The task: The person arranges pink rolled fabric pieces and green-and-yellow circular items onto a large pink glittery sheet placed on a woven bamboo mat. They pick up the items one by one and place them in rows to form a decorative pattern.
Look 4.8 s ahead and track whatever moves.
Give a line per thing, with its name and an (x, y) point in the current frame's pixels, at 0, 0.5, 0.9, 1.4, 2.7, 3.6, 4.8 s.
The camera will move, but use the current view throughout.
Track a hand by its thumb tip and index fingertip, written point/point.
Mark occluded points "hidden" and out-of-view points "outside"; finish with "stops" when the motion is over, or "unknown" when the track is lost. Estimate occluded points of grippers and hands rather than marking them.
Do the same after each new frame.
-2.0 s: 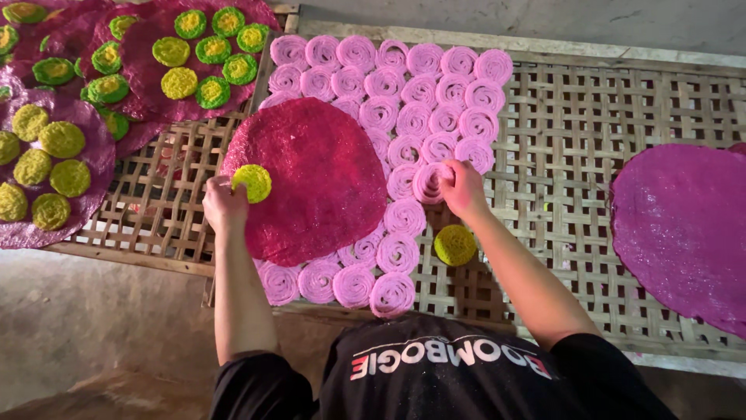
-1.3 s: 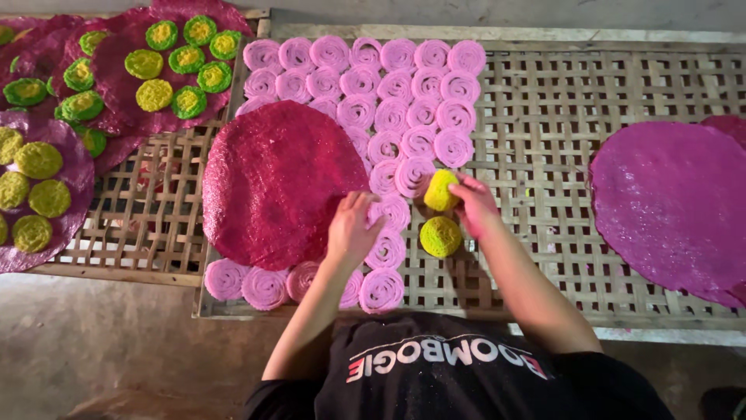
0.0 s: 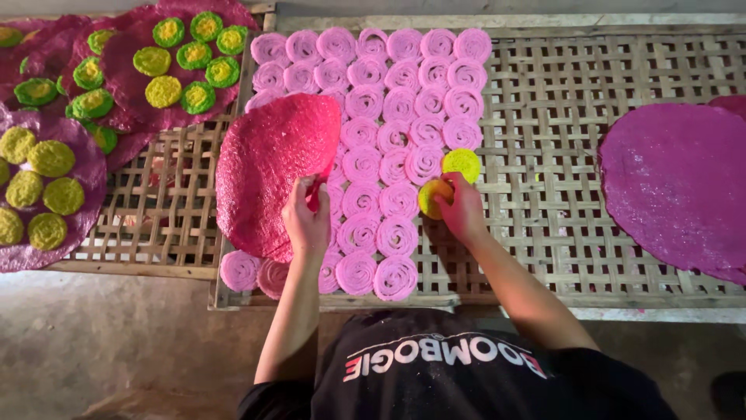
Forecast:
red glossy round sheet: (277, 173) (476, 176) (667, 152) (740, 174) hidden hidden hidden
crimson round sheet: (177, 68) (177, 68) (177, 68) (177, 68) (177, 68) (253, 55) (127, 182)
yellow disc: (436, 198) (461, 189) (487, 178) stops
yellow disc: (153, 61) (153, 61) (153, 61) (153, 61) (153, 61) (153, 61) (113, 192)
yellow disc: (163, 91) (163, 91) (163, 91) (163, 91) (163, 91) (163, 91) (107, 218)
green disc with yellow center: (169, 31) (169, 31) (169, 31) (169, 31) (169, 31) (169, 31) (111, 152)
green disc with yellow center: (206, 26) (206, 26) (206, 26) (206, 26) (206, 26) (206, 26) (139, 130)
green disc with yellow center: (232, 40) (232, 40) (232, 40) (232, 40) (232, 40) (232, 40) (181, 132)
green disc with yellow center: (223, 71) (223, 71) (223, 71) (223, 71) (223, 71) (223, 71) (173, 171)
green disc with yellow center: (198, 98) (198, 98) (198, 98) (198, 98) (198, 98) (198, 98) (156, 208)
green disc with yellow center: (194, 55) (194, 55) (194, 55) (194, 55) (194, 55) (194, 55) (147, 167)
left hand: (321, 185)/(317, 179) (532, 249)/(541, 213) (532, 261)/(532, 239) (466, 281)/(458, 262) (373, 306)/(363, 288) (98, 302)/(79, 284) (51, 193)/(43, 182)
right hand: (436, 197)/(444, 177) (552, 168)/(547, 153) (745, 160)/outside outside (525, 248)/(534, 221) (209, 87)/(216, 84) (226, 181)/(241, 182)

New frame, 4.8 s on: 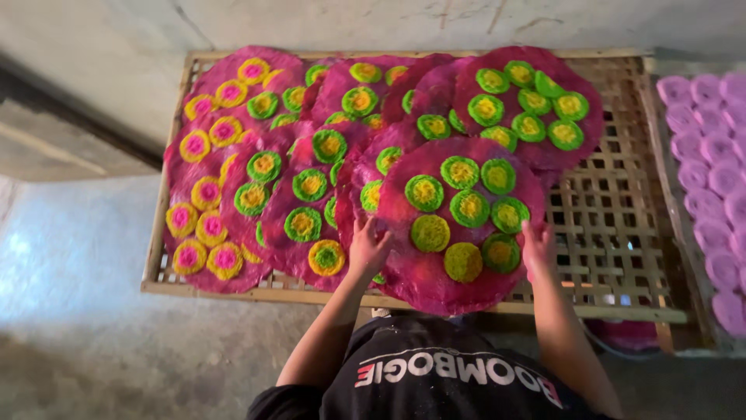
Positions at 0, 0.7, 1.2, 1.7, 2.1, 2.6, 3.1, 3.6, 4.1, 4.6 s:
crimson round sheet: (457, 224) (529, 156) (527, 113) (588, 115) outside outside stops
yellow disc: (430, 232) (480, 156) (484, 120) (550, 109) (739, 158) outside stops
yellow disc: (463, 261) (527, 189) (524, 139) (589, 142) outside outside stops
green disc with yellow center: (424, 192) (469, 115) (476, 88) (547, 67) (739, 113) outside stops
green disc with yellow center: (460, 173) (498, 106) (502, 79) (552, 66) (739, 117) outside outside outside outside outside
green disc with yellow center: (498, 176) (555, 96) (551, 73) (620, 63) outside outside outside outside outside outside
green disc with yellow center: (509, 216) (565, 126) (549, 110) (589, 93) outside outside outside outside outside outside
green disc with yellow center: (501, 252) (578, 171) (558, 133) (620, 125) outside outside stops
green disc with yellow center: (470, 209) (520, 135) (527, 98) (596, 95) outside outside stops
left hand: (392, 233)/(381, 221) (430, 133)/(425, 117) (437, 111)/(423, 105) (489, 70)/(490, 64) (634, 98)/(637, 83) (720, 182)/(724, 163) (730, 183)/(729, 165) (730, 164)/(720, 152) outside outside/(742, 237)
right hand: (523, 224)/(530, 225) (596, 131)/(590, 117) (560, 132)/(571, 114) (597, 118)/(596, 105) outside outside outside outside outside outside

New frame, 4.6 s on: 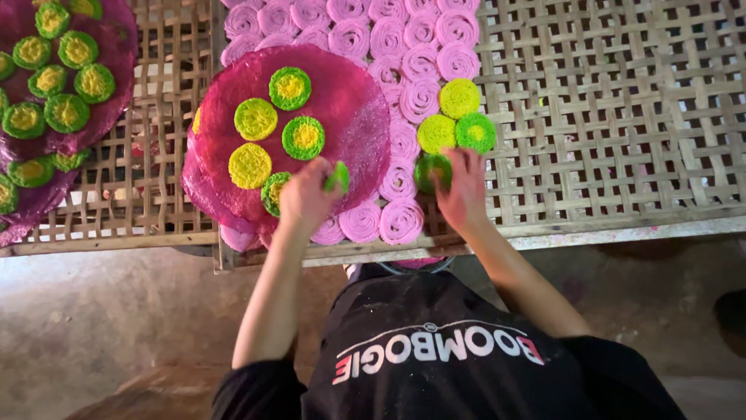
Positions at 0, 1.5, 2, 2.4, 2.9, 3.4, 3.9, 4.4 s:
crimson round sheet: (291, 138) (291, 138) (291, 138) (274, 138) (342, 129) (485, 150) stops
yellow disc: (255, 119) (255, 119) (255, 119) (255, 119) (316, 123) (470, 100) outside outside
yellow disc: (249, 166) (249, 166) (249, 166) (249, 166) (309, 169) (440, 138) (449, 128) (515, 21)
green disc with yellow center: (289, 89) (291, 96) (446, 164) (450, 209) (492, 206) stops
green disc with yellow center: (432, 174) (417, 174) stops
green disc with yellow center: (337, 178) (430, 217) stops
green disc with yellow center: (277, 194) (277, 194) (277, 194) (277, 194) (338, 200) (450, 186) stops
green disc with yellow center: (303, 138) (458, 171) stops
left hand: (345, 183)/(330, 177) (285, 95)/(261, 74) (431, 179)/(431, 150) (365, 178)/(346, 147) (406, 156)/(408, 140) (425, 149)/(410, 139) (428, 140)/(417, 133) (503, 26)/(490, 28)
right hand: (431, 180)/(439, 159) (461, 170)/(469, 147) (471, 152)/(454, 145) (454, 210)/(456, 185) (535, 163)/(542, 142) (451, 128)/(448, 116) outside (498, 21)/(492, 34)

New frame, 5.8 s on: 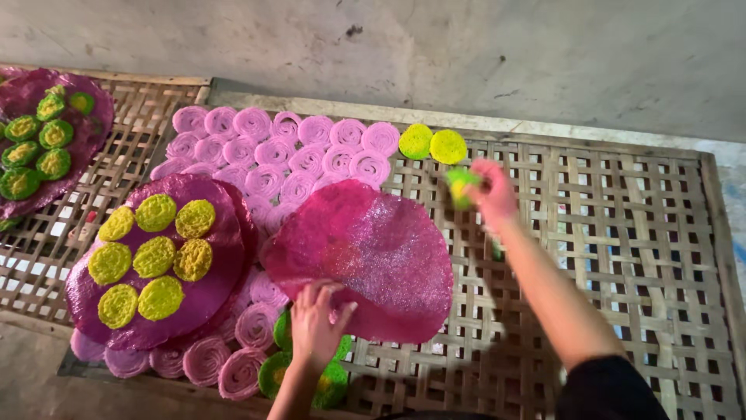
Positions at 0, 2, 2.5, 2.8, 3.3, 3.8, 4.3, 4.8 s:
magenta round sheet: (157, 262) (184, 226) (232, 258) (231, 251) stops
green disc with yellow center: (463, 188) (451, 131) stops
yellow disc: (117, 224) (117, 224) (199, 222) (207, 212) (207, 212) (207, 212) (214, 219) (225, 194)
yellow disc: (155, 213) (155, 213) (260, 215) (282, 206) (280, 216) (281, 192) (413, 159) (386, 150)
yellow disc: (195, 218) (195, 218) (266, 224) (276, 220) (372, 155) (358, 145) stops
yellow disc: (194, 259) (194, 259) (276, 253) (281, 261) stops
yellow disc: (118, 306) (118, 306) (189, 308) (162, 282) stops
yellow disc: (110, 264) (110, 264) (200, 261) (183, 247) stops
yellow disc: (154, 257) (154, 257) (220, 263) (218, 245) stops
left hand: (352, 305)/(337, 285) (265, 237)/(255, 220) (324, 272)/(329, 257) (284, 217)/(276, 200) (277, 217)/(268, 206) (302, 203)/(293, 190) (220, 248)/(203, 222) (255, 194)/(254, 190)

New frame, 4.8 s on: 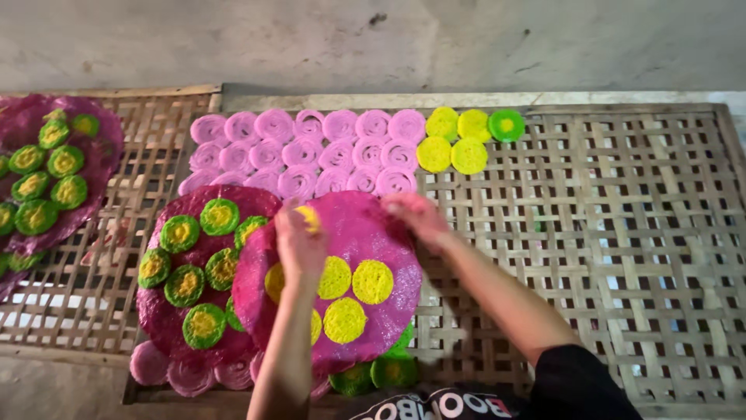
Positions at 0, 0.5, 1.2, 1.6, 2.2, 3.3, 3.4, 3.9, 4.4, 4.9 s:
yellow disc: (307, 218) (496, 154) (502, 155) stops
yellow disc: (372, 281) (381, 281) (427, 209) (442, 185) (430, 184) stops
yellow disc: (344, 321) (344, 321) (344, 321) (344, 321) (344, 321) (344, 321) (344, 321) (362, 309) (366, 307) (424, 212)
yellow disc: (312, 327) (312, 327) (312, 327) (312, 327) (312, 327) (312, 327) (312, 327) (312, 327) (312, 327) (305, 308)
yellow disc: (275, 281) (275, 281) (275, 281) (302, 274) (299, 273) (467, 189) (465, 189) (463, 181) stops
yellow disc: (333, 278) (333, 278) (333, 278) (333, 278) (333, 278) (345, 274) (350, 272) (493, 188) stops
left hand: (316, 212)/(310, 207) (376, 284)/(375, 258) (390, 245)/(375, 229) (294, 276)/(278, 262) (289, 278)/(269, 269) (344, 272)/(327, 262) (357, 267)/(342, 262) (363, 302)/(353, 273) (376, 302)/(365, 292) (308, 306)/(293, 281)
right hand: (397, 199)/(390, 194) (502, 152)/(506, 142) (431, 208)/(428, 201) (446, 182)/(451, 167) (372, 262)/(369, 248) (472, 184)/(480, 164) (460, 191)/(468, 177) (494, 190)/(497, 181) (460, 215)/(463, 218) (427, 206)/(426, 197)

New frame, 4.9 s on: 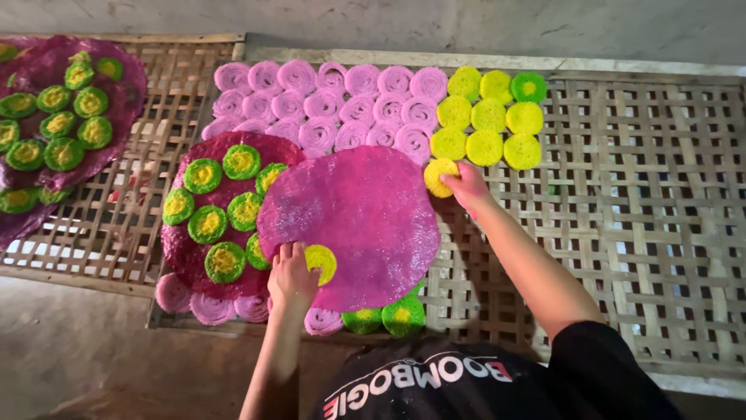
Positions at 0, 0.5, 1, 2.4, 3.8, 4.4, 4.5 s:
magenta round sheet: (347, 229) (347, 229) (364, 230) hidden hidden hidden hidden
yellow disc: (318, 265) (393, 258) (487, 174) (477, 178) stops
green disc with yellow center: hidden hidden hidden (264, 231) (367, 211) (435, 235) (448, 207)
left hand: (318, 269)/(304, 243) (398, 269)/(378, 259) (418, 286)/(407, 252) (388, 276)/(376, 253) (263, 326)/(264, 304) (397, 237)/(398, 223) (354, 199)/(350, 185)
right hand: (442, 175)/(441, 166) (407, 239)/(395, 242) (478, 168)/(487, 152) unknown

